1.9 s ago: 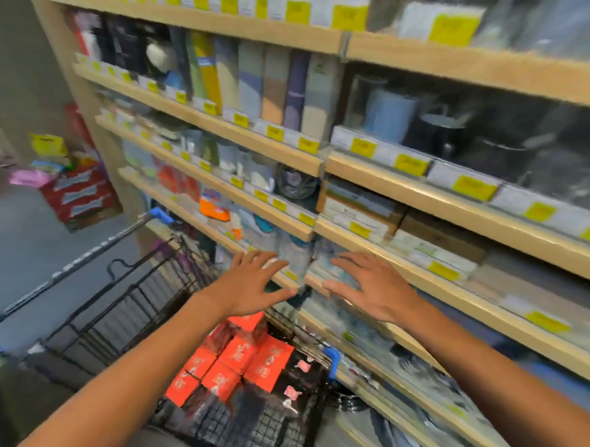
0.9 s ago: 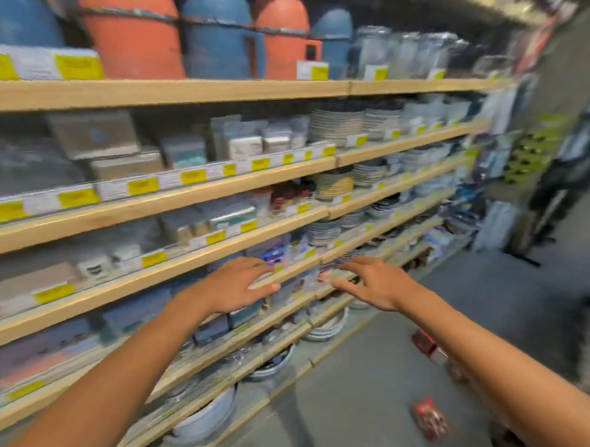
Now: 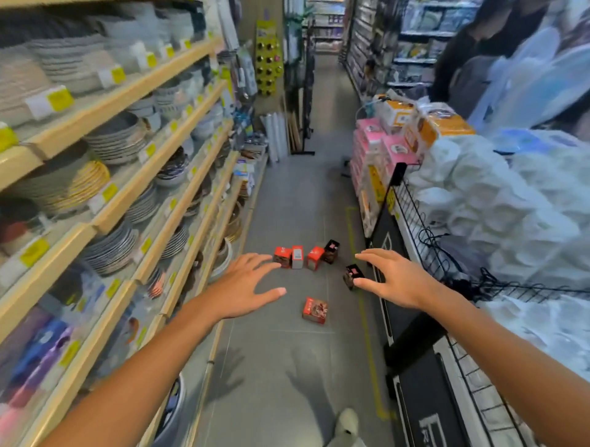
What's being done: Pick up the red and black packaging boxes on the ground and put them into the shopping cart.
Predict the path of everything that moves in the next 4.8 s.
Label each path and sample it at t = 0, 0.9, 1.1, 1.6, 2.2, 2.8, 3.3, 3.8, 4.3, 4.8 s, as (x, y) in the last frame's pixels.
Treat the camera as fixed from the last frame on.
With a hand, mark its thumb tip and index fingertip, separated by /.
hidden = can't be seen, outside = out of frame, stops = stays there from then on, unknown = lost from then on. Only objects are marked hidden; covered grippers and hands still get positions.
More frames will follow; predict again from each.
red packaging box: (315, 311) (315, 311) (315, 311) (315, 311) (315, 311) (319, 312) (322, 268) (321, 262) (317, 220) (301, 143)
black packaging box: (353, 277) (353, 277) (353, 277) (353, 277) (353, 277) (353, 277) (353, 277) (352, 275) (345, 229) (335, 143)
left hand: (286, 289)/(281, 263) (341, 213)/(339, 202) (331, 210)/(332, 199) (322, 232)/(321, 223) (317, 290)/(306, 292) (314, 319)/(318, 306) (321, 277)/(315, 261) (323, 270)/(315, 257) (321, 229)/(310, 214) (307, 153)/(286, 135)
right hand: (355, 279)/(356, 251) (379, 210)/(381, 198) (367, 205)/(370, 196) (354, 215)/(356, 210) (339, 261)/(342, 256) (340, 279)/(341, 272) (347, 273)/(354, 264) (347, 278)/(358, 271) (343, 233)/(352, 227) (333, 148)/(343, 136)

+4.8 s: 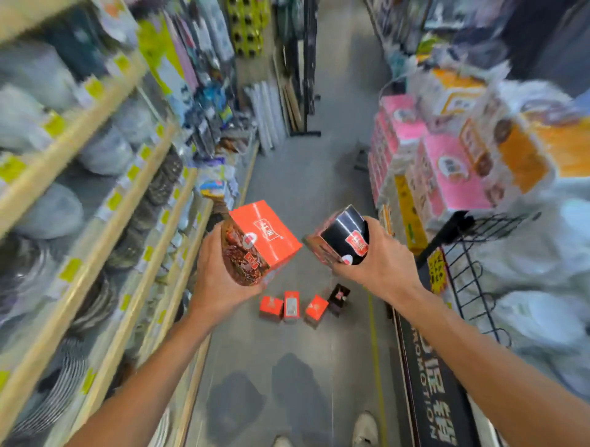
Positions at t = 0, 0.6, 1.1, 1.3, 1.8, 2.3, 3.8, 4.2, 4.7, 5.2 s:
red packaging box: (259, 243) (100, 255) outside hidden hidden hidden hidden hidden hidden hidden
black packaging box: (339, 238) (251, 212) (13, 336) outside hidden hidden hidden hidden hidden hidden
left hand: (270, 279)/(227, 223) (156, 318)/(21, 221) unknown
right hand: (332, 261)/(358, 222) (249, 249)/(272, 174) (21, 417)/(12, 274) unknown

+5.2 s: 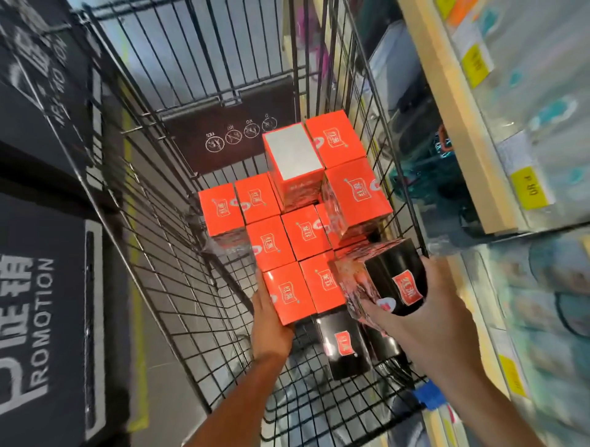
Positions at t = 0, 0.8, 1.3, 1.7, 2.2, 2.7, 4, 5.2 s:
black packaging box: (383, 281) (370, 251) stops
left hand: (291, 328)/(257, 271) (286, 295)/(270, 238) (245, 239)/(267, 132) unknown
right hand: (363, 305)/(405, 268) (351, 266)/(406, 220) (499, 308)/(519, 188) unknown

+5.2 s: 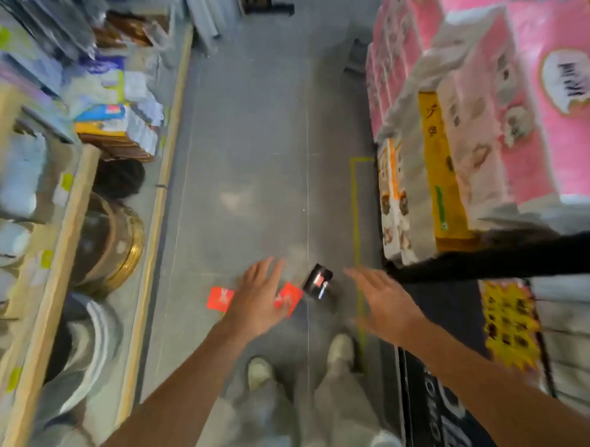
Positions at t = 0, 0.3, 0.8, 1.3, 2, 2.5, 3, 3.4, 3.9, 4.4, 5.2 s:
red packaging box: (289, 298) (289, 298) (291, 295) (278, 285) (255, 274) (80, 212) hidden hidden hidden hidden hidden
black packaging box: (318, 282) (318, 282) (318, 282) (315, 284) (308, 268) (262, 194) hidden hidden hidden hidden hidden
left hand: (290, 302)/(281, 263) (293, 317)/(280, 284) (297, 313)/(280, 287) (282, 300)/(268, 274) (265, 293)/(243, 260) (97, 267)/(7, 174) unknown
right hand: (349, 315)/(347, 264) (335, 312)/(329, 276) (330, 313)/(325, 279) (321, 281)/(303, 262) (312, 282)/(319, 255) (245, 236)/(294, 157) unknown

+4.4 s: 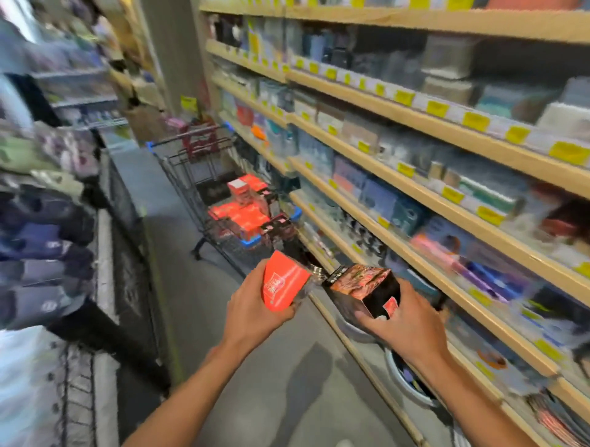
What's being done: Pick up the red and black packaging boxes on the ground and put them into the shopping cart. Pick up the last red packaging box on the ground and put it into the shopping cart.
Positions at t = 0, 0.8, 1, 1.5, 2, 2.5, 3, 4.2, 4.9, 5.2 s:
red packaging box: (285, 281) (239, 184) (229, 174) (214, 155) (211, 161) (212, 170) (215, 176) (222, 158) hidden hidden
black packaging box: (363, 291) (283, 175) (268, 165) (247, 153) (239, 164) (241, 181) (241, 183) (244, 186) (244, 186) hidden
left hand: (300, 308)/(278, 265) (252, 194)/(230, 179) (241, 184)/(221, 169) (224, 162)/(208, 150) (221, 164)/(206, 157) (220, 171)/(208, 167) (224, 175)/(211, 172) (223, 151)/(218, 155) (247, 117)/(258, 125) (276, 128)/(296, 136)
right hand: (355, 312)/(387, 288) (282, 187)/(296, 176) (266, 175)/(281, 163) (245, 160)/(260, 149) (233, 169)/(247, 167) (235, 185)/(251, 181) (233, 188)/(250, 180) (234, 152)/(237, 152) (254, 115)/(270, 124) (283, 134)/(306, 142)

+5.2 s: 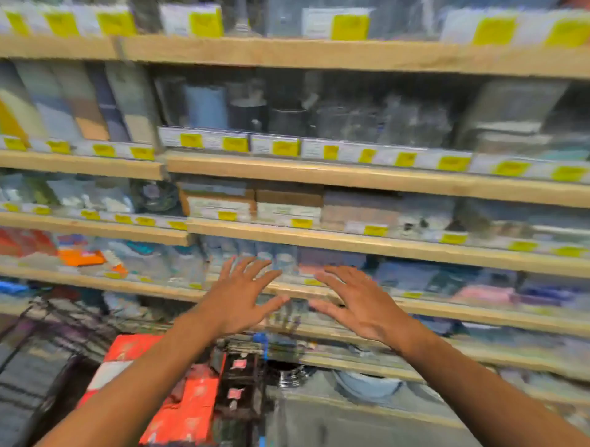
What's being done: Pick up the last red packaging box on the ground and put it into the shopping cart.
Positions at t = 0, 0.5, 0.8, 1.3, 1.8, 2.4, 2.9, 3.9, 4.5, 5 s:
left hand: (285, 296)/(283, 272) (584, 385)/(560, 338) outside outside outside outside outside outside outside outside
right hand: (315, 302)/(314, 273) outside outside outside outside outside outside outside outside outside

